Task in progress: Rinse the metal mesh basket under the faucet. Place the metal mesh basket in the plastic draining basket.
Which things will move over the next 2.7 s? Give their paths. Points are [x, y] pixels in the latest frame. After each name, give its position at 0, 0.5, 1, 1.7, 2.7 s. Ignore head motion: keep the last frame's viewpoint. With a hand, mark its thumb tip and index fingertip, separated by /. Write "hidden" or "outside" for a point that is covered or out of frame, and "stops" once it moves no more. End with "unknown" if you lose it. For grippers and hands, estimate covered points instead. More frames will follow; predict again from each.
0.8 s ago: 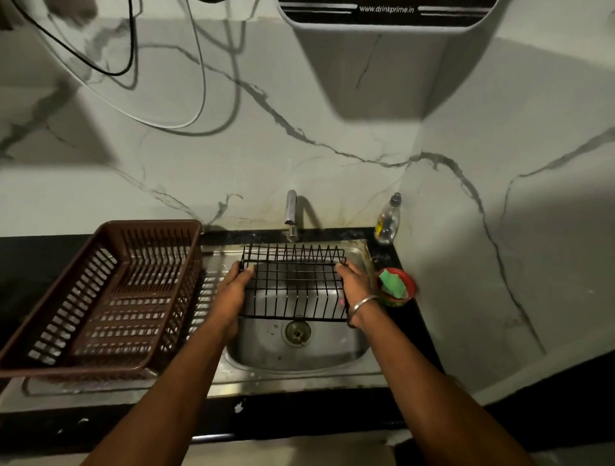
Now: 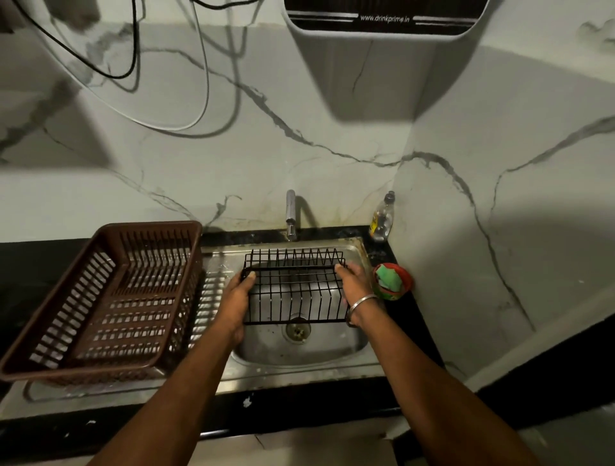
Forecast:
black metal mesh basket: [295, 286] [295, 280] [260, 269] [137, 271] [125, 303]
left hand: [254, 275]/[258, 269] [245, 267]/[246, 261] [209, 265]/[210, 262] [71, 291]/[73, 299] [126, 319]/[128, 324]
right hand: [337, 264]/[339, 263] [336, 263]/[342, 260] [300, 240]/[305, 235] [166, 223]/[170, 223] [138, 259]/[140, 252]

